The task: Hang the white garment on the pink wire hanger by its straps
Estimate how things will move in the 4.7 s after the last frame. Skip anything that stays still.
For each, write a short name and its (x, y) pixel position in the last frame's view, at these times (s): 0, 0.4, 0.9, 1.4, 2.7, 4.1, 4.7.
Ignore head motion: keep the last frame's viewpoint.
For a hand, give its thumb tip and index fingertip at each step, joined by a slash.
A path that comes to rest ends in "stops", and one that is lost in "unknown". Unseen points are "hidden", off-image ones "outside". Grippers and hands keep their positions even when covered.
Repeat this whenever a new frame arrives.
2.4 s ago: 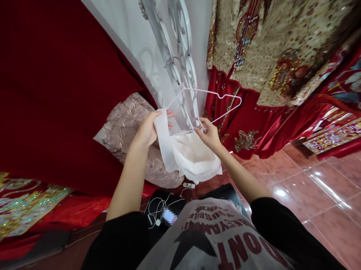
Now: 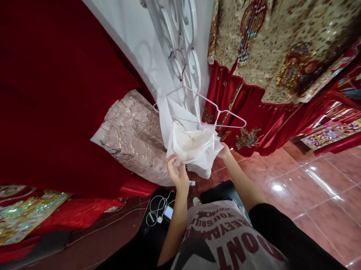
white garment with straps: (191, 146) (199, 144) (201, 148) (200, 146) (217, 143) (205, 143) (200, 150)
left hand: (182, 160)/(178, 158) (229, 164)/(228, 151) (247, 174)/(247, 171) (264, 175)/(250, 173) (224, 129)/(227, 116) (186, 138)/(183, 136) (181, 140)/(178, 139)
right hand: (219, 141)/(219, 143) (254, 150)/(251, 143) (257, 149)/(250, 146) (240, 166)/(239, 160) (274, 92)/(259, 73) (205, 131)/(196, 123) (192, 128)/(191, 130)

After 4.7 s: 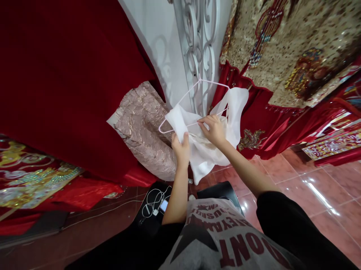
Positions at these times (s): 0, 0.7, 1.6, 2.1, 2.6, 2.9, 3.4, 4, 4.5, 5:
white garment with straps: (204, 144) (190, 152) (198, 144) (201, 148) (214, 143) (211, 151) (195, 157) (193, 151) (190, 151) (199, 150)
pink wire hanger: (202, 101) (199, 105) (194, 107) (195, 106) (202, 106) (212, 101) (202, 102) (209, 101) (209, 103) (210, 100)
left hand: (187, 132)/(184, 132) (144, 130)/(137, 125) (139, 122)/(158, 137) (140, 122)/(156, 137) (149, 116)/(158, 132) (160, 120)/(167, 133) (155, 121)/(160, 132) (172, 101)/(177, 102) (159, 113)/(165, 114) (178, 111)/(176, 115)
right hand: (198, 123)/(197, 125) (195, 124)/(195, 127) (218, 112)/(221, 111) (225, 113)/(230, 115) unknown

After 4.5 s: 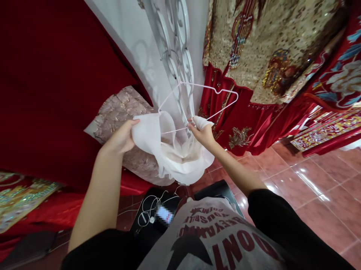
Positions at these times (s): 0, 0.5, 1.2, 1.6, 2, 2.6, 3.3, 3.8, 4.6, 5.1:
white garment with straps: (178, 154) (186, 152) (203, 144) (205, 141) (198, 140) (190, 145) (178, 153) (190, 155) (197, 149) (198, 148)
pink wire hanger: (193, 105) (193, 102) (189, 103) (191, 102) (190, 101) (188, 102) (183, 104) (171, 109) stops
left hand: (142, 118)/(149, 119) (162, 114)/(160, 119) (159, 115)/(152, 123) (161, 115)/(154, 123) (160, 119)/(157, 115) (168, 127)/(154, 111) (120, 124)/(118, 117) (158, 130)/(164, 132) (163, 129)/(167, 136) (162, 127)/(165, 135)
right hand: (187, 124)/(187, 121) (190, 125)/(189, 124) (235, 94)/(237, 92) (224, 86)/(228, 83) (210, 114)/(211, 106) (187, 124)/(187, 126) (184, 127)/(183, 129) (175, 129)/(175, 132) (207, 102)/(209, 107) (207, 103)/(208, 106)

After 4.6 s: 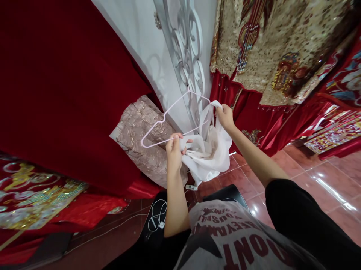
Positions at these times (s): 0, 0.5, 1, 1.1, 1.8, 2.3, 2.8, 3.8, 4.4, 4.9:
white garment with straps: (209, 151) (210, 151) (217, 150) (217, 153) (204, 160) (195, 157) (190, 159) (198, 154) (214, 149) (217, 143)
pink wire hanger: (185, 114) (185, 114) (188, 113) (190, 111) (197, 110) (202, 109) (200, 109) (203, 108) stops
left hand: (178, 132)/(181, 139) (178, 131)/(179, 138) (181, 131)/(184, 136) (182, 130)/(185, 134) (170, 147)/(164, 142) (156, 123)/(147, 109) (156, 131)/(145, 107) (172, 111)/(171, 102) (173, 114)/(176, 118) (175, 114)/(177, 118)
right hand: (217, 106)/(219, 110) (217, 107)/(218, 110) (232, 105)/(239, 110) (229, 114)/(237, 118) (203, 125)/(202, 127) (208, 125)/(209, 128) (205, 127)/(205, 129) (204, 132)/(202, 134) (247, 106)/(249, 99) (240, 88)/(236, 79)

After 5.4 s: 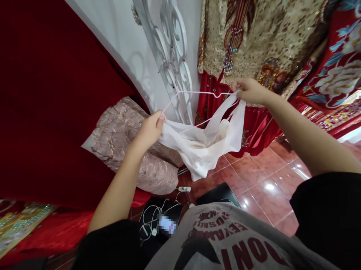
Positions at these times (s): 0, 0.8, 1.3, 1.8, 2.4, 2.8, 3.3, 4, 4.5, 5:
white garment with straps: (204, 144) (203, 146) (208, 150) (207, 151) (210, 153) (202, 155) (185, 158) (198, 154) (198, 155) (194, 157)
pink wire hanger: (191, 109) (190, 109) (210, 93) (212, 90) (214, 87) (207, 98) (204, 100) (199, 105) (194, 110) (194, 109)
left hand: (163, 118)/(165, 123) (161, 118)/(163, 122) (165, 127)/(162, 131) unknown
right hand: (234, 97)/(234, 88) (230, 95)/(238, 97) (234, 117)/(240, 118) (233, 128)/(235, 127) (230, 139)/(230, 136) (236, 140)/(239, 138) (202, 165)/(202, 161) (233, 140)/(235, 141) (234, 133)/(234, 131) (237, 141)/(238, 142)

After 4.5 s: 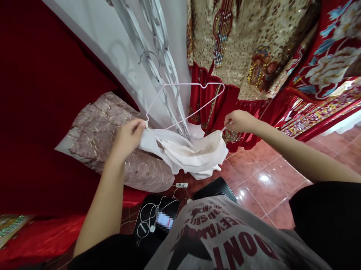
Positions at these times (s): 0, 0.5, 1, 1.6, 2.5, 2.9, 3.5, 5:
white garment with straps: (189, 152) (186, 154) (185, 154) (191, 154) (183, 155) (183, 157) (183, 156) (193, 150)
pink wire hanger: (179, 104) (180, 104) (183, 101) (199, 92) (199, 92) (199, 92) (199, 92) (178, 105)
left hand: (144, 124)/(146, 126) (145, 124)/(147, 126) (149, 126)/(150, 126) (157, 148)/(156, 145) (208, 139)/(209, 142) (211, 142)/(211, 144) (211, 144)/(212, 145) (171, 130)/(177, 123)
right hand: (226, 128)/(226, 126) (230, 137)/(230, 137) (215, 136)/(221, 136) (202, 129)/(211, 130) (213, 133)/(211, 129) (222, 136)/(220, 135) (224, 133)/(226, 145) (210, 95)/(209, 90)

